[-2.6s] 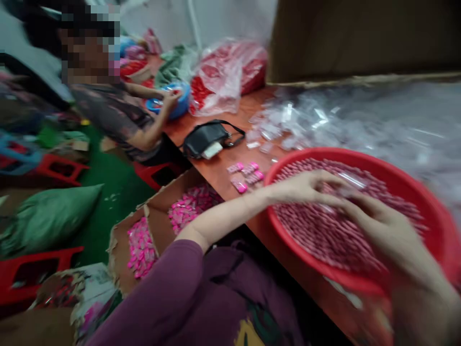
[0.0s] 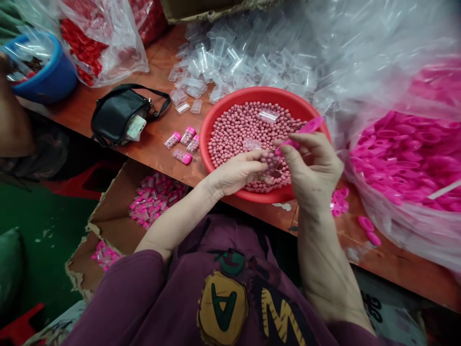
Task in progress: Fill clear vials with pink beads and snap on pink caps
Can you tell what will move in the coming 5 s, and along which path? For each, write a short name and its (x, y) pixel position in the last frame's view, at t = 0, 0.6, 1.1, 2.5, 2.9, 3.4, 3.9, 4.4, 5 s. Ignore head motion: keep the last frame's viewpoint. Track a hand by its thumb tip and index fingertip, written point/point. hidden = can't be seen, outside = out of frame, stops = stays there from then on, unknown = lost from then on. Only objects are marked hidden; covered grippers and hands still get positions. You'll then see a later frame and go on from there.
clear plastic vial: (271, 164) (271, 164) (268, 162) (267, 174) (273, 176) (268, 162) (273, 158) (271, 155) (265, 156)
pink cap: (287, 147) (280, 157) (275, 152) (278, 173) (283, 173) (279, 158) (284, 152) (287, 148) (278, 151)
left hand: (275, 165)/(282, 158) (280, 163)/(279, 159) (281, 161)/(281, 159) (293, 168)/(275, 181) (295, 173)/(274, 185) (292, 154)/(272, 169) (281, 160)/(281, 157) (278, 156)/(280, 153) (277, 158)/(276, 153)
right hand: (280, 146)/(286, 134) (283, 162)/(282, 154) (280, 155)/(276, 152) (298, 112)/(248, 133) (286, 110)/(248, 131) (335, 111)/(286, 127) (283, 156)/(290, 139) (291, 149)/(294, 140) (277, 155)/(281, 142)

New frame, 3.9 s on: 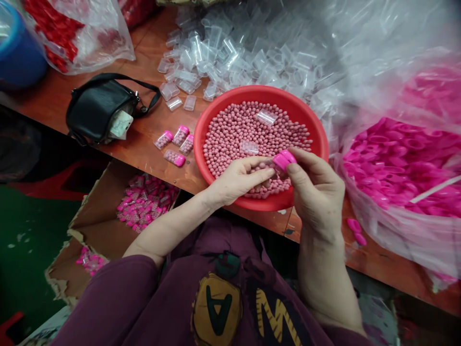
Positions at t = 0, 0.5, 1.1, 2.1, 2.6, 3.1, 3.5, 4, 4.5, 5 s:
clear plastic vial: (274, 167) (272, 165) (266, 165) (259, 160) (254, 166) (222, 153) (203, 146) (185, 139) stops
pink cap: (285, 160) (288, 156) (277, 158) (267, 153) (261, 160) hidden hidden hidden hidden hidden
clear plastic vial: (249, 148) (249, 148) (249, 148) (249, 148) (249, 148) (249, 148) (249, 148) (275, 160) (274, 156) (267, 161)
left hand: (282, 169)/(281, 164) (279, 165)/(279, 160) (278, 167)/(275, 159) (279, 157)/(269, 157) (284, 167)/(273, 163) unknown
right hand: (284, 164)/(291, 146) (293, 158)/(295, 147) (277, 163)/(282, 149) (252, 176)/(263, 145) (248, 174)/(259, 153) (260, 172)/(258, 163) (281, 164)/(275, 159) (270, 167)/(269, 149) (273, 167)/(259, 157) (354, 220)/(348, 211)

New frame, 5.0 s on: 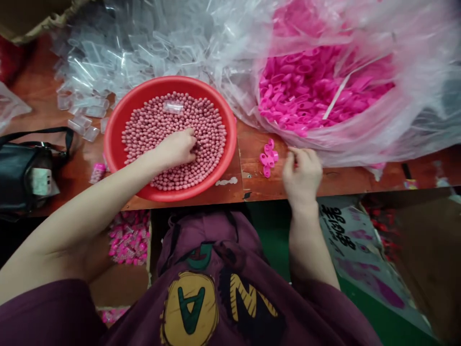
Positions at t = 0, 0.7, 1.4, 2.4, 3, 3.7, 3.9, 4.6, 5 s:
clear plastic vial: (194, 144) (181, 142) (174, 147) (182, 156) (181, 149) (181, 149) (178, 149) (180, 148) (182, 149)
pink cap: hidden (236, 119) (197, 124) (195, 134) (193, 135) (192, 136) (190, 137) (195, 139) (190, 139)
left hand: (190, 152)/(190, 153) (178, 146)/(188, 137) (164, 143)/(172, 143) (175, 145)/(177, 148) (171, 145)/(174, 144) (163, 145)/(173, 140) (163, 145)/(169, 142) (166, 147)/(168, 140) (166, 147)/(172, 143)
right hand: (283, 157)/(279, 151) (225, 123)/(220, 108) (177, 130)/(170, 121) (180, 141)/(172, 138) (173, 141)/(170, 135) (167, 143)/(162, 140) (166, 144)/(160, 142) (172, 145)/(161, 141) (166, 145)/(158, 143)

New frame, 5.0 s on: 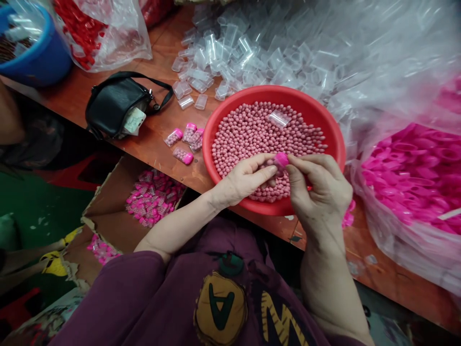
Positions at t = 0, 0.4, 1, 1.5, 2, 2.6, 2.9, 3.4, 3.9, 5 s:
clear plastic vial: (274, 167) (275, 175) (273, 182) (272, 192) (270, 166) (214, 130) (180, 115) stops
pink cap: (281, 160) (286, 172) (282, 180) (282, 195) (276, 157) (221, 121) (207, 117) (180, 108) stops
clear plastic vial: (278, 118) (278, 118) (278, 118) (278, 118) (278, 118) (275, 117) (275, 117) (264, 134) (308, 163) (280, 176)
left hand: (284, 165)/(286, 163) (298, 174)/(290, 175) (309, 185)/(287, 185) (306, 195)/(282, 195) (280, 160)/(284, 162) (227, 120)/(229, 121) (194, 106)/(191, 99) (260, 135)/(260, 139) (291, 168)/(294, 164) (286, 155)/(291, 172)
right hand: (288, 165)/(280, 158) (317, 156)/(289, 152) (304, 132)/(263, 124) (276, 156)/(243, 146) (260, 177)/(280, 143) (256, 142)/(267, 114) (278, 121)/(275, 118) (283, 151)/(290, 116) (375, 208)/(363, 202) (329, 191)/(323, 191)

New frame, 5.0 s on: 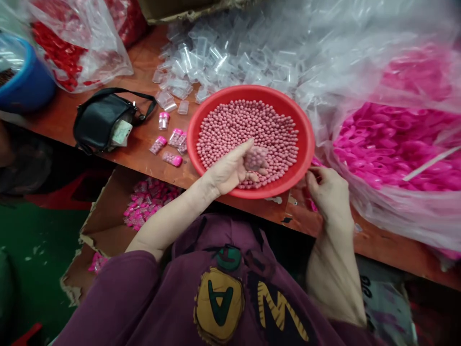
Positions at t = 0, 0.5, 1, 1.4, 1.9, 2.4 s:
pink cap: hidden (311, 192) (277, 143) (266, 146) (263, 148) (262, 153)
left hand: (258, 140)/(266, 154) (264, 147)/(258, 155) (266, 158)/(268, 151) (269, 153)/(268, 152) (268, 150)/(265, 157) (271, 150)/(265, 155)
right hand: (306, 169)/(303, 171) (309, 196)/(312, 193) (277, 152)/(279, 139) (271, 149)/(268, 140) (269, 150)/(264, 145) (334, 99)/(268, 107)

